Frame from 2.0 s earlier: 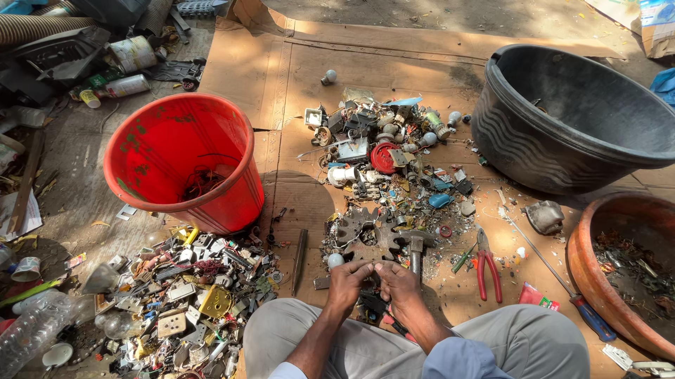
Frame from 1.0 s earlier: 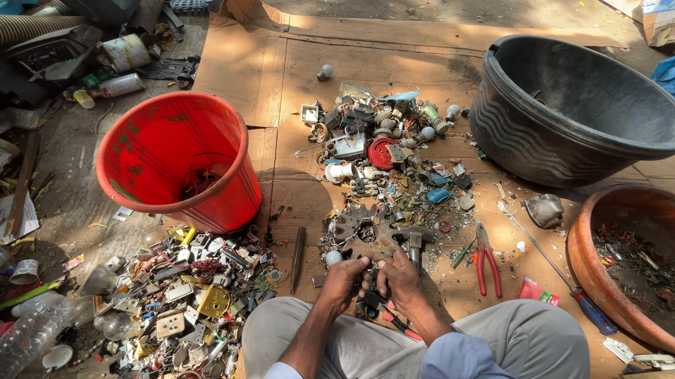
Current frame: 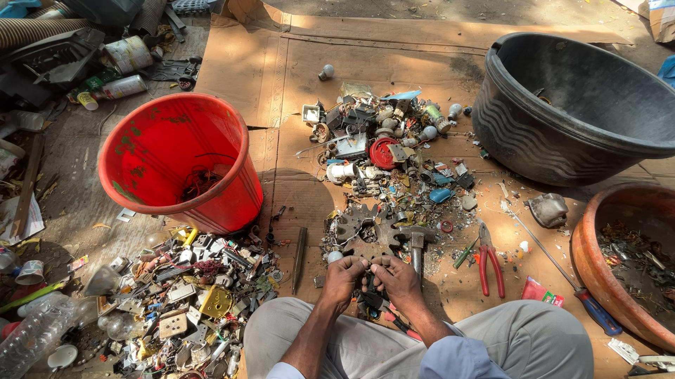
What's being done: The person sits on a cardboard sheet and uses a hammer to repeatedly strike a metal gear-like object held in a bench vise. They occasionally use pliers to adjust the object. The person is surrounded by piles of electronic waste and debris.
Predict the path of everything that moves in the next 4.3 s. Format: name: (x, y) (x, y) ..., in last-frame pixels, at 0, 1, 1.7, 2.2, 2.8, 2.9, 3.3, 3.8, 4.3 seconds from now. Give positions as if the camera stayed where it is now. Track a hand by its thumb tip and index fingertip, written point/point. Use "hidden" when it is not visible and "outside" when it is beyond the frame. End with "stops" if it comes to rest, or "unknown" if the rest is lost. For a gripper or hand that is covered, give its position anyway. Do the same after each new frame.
metal hammer: (418, 246) (414, 249) (421, 242) (379, 255) (382, 246) (373, 252) (383, 247) (382, 253) (387, 253)
small dark electrical component: (369, 270) (355, 254) (331, 244) (318, 234) (319, 233) (320, 234) (322, 235) (335, 241) (351, 245)
left hand: (365, 260)/(368, 266) (354, 252)/(353, 247) (327, 242)/(326, 233) (312, 236)/(315, 229) (312, 237)/(314, 229) (313, 237)/(315, 229) (313, 237)/(316, 230) (334, 244)/(340, 239) (353, 251)/(354, 248)
right hand: (374, 268)/(372, 265) (408, 264)/(419, 255) (410, 245)/(414, 248) (376, 272)/(386, 260) (380, 264)/(392, 259) (374, 268)/(387, 256) (380, 263)/(393, 256) (376, 263)/(386, 263) (382, 266)/(389, 271)

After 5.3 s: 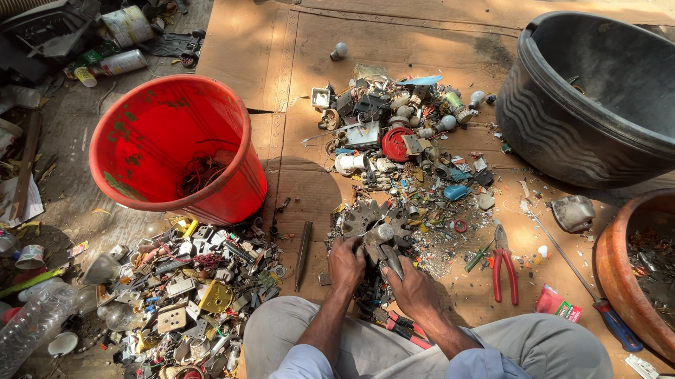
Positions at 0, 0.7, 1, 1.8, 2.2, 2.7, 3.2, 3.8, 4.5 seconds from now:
metal hammer: (388, 254) (404, 268) (403, 273) stops
small dark electrical component: (358, 242) (355, 242) (351, 253) (380, 270) (382, 271) (382, 267) (384, 273) (359, 251) (381, 262)
left hand: (360, 249)/(358, 240) (353, 236)/(353, 236) (344, 232)/(350, 236) (377, 257)/(384, 265) (382, 262)/(387, 265) (378, 259)/(382, 261) (386, 279)/(386, 271) (359, 245)/(355, 240) (379, 255)/(379, 250)
right hand: (386, 268)/(396, 268) (390, 276)/(396, 282) (393, 289)/(409, 283) (388, 266)/(386, 260) (390, 265)/(386, 259) (392, 263)/(387, 261) (393, 265)/(385, 265) (397, 260)/(391, 264) (399, 257)/(383, 262)

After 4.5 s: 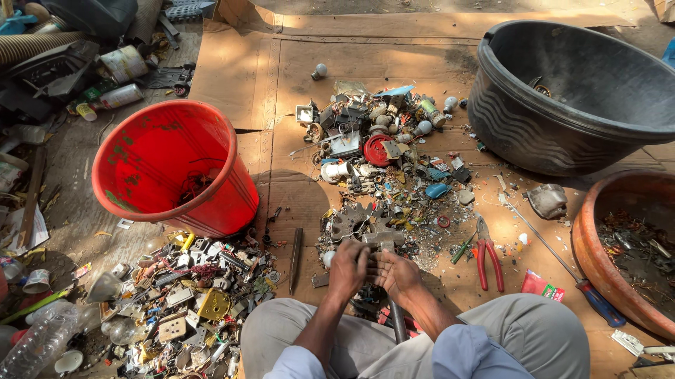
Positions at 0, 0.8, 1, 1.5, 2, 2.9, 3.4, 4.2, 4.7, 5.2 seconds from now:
red-handled pliers: (486, 251) (486, 251) (486, 251) (483, 247) (460, 220) (360, 276) (359, 272) (359, 273) (357, 277) (427, 278)
small dark electrical component: (368, 256) (349, 247) (349, 247) (341, 241) (334, 235) (340, 242) (342, 244) (345, 246) (340, 256) (376, 228)
left hand: (366, 249)/(366, 244) (348, 252)/(344, 240) (342, 250)/(346, 232) (340, 242)/(341, 235) (333, 237)/(333, 229) (337, 240)/(342, 243) (335, 241)/(350, 244) (336, 243)/(344, 243) (311, 240)/(339, 238) (370, 214)/(378, 209)
right hand: (386, 251)/(372, 257) (540, 234)/(550, 214) (397, 277)/(399, 263) (469, 246)/(484, 247) (462, 223)/(463, 223) (363, 305)/(363, 295) (364, 302)/(364, 298) (363, 302)/(362, 295) (364, 307)/(361, 282) (414, 291)/(415, 280)

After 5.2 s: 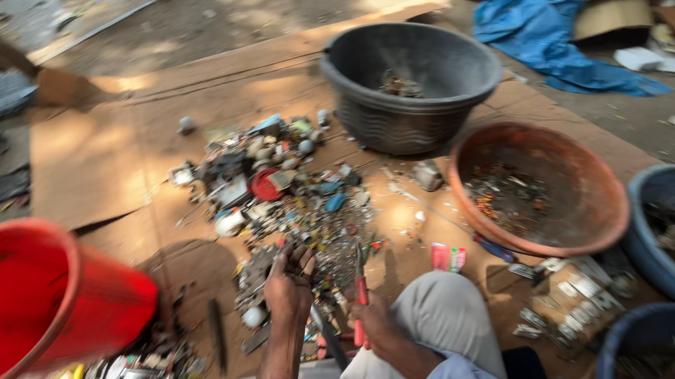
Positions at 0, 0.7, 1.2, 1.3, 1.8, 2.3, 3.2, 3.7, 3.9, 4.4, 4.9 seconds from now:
metal hammer: (323, 328) (323, 328) (323, 328) (323, 328) (323, 328) (323, 328) (323, 328) (306, 303) (305, 301) (289, 302) (280, 304)
red-handled pliers: (361, 293) (347, 293) (362, 221) (364, 242) (372, 284) stops
small brass-colored scrap part: hidden hidden hidden hidden hidden (307, 247) (286, 312) (264, 300) stops
left hand: (283, 256)/(291, 247) (324, 237)/(335, 235) (253, 317)/(258, 312) (262, 315)/(266, 309) (273, 308)/(278, 306) (264, 305)/(265, 300) (283, 313)/(279, 301) (266, 306)/(263, 300) (270, 310)/(268, 297) (269, 301)/(263, 298) (271, 303)/(259, 298)
right hand: (353, 312)/(351, 300) (357, 310)/(353, 306) (375, 237)/(370, 229) (381, 247)/(370, 247) (342, 248)/(343, 247) (314, 247)/(315, 251) (287, 317)/(282, 306) (313, 315)/(320, 301) (306, 315)/(311, 312) (300, 321)/(304, 297) (294, 319)/(298, 292)

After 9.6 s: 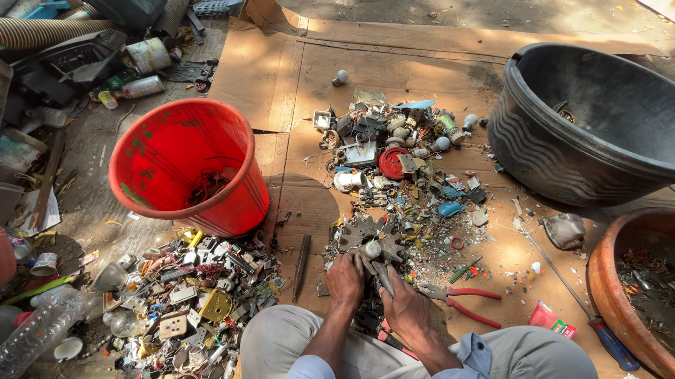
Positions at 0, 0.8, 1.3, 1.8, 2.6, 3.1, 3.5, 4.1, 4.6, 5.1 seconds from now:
metal hammer: (379, 268) (378, 265) (383, 262) (382, 263) (381, 261) (376, 264) (393, 278) stops
left hand: (357, 255)/(353, 257) (357, 258)/(350, 263) (353, 256)/(349, 265) (354, 257)/(348, 266) (355, 257)/(350, 264) (352, 256)/(347, 263) (349, 251)/(352, 255) (386, 270)/(392, 276) (377, 259)/(379, 261) (379, 260)/(383, 261)
right hand: (381, 289)/(391, 266) (381, 287)/(392, 264) (387, 287)/(396, 262) (387, 290)/(395, 263) (387, 290)/(395, 264) (385, 289)/(390, 264) (384, 287)/(390, 288) (444, 255)/(437, 260) (488, 226)/(484, 220) (441, 213)/(455, 205)

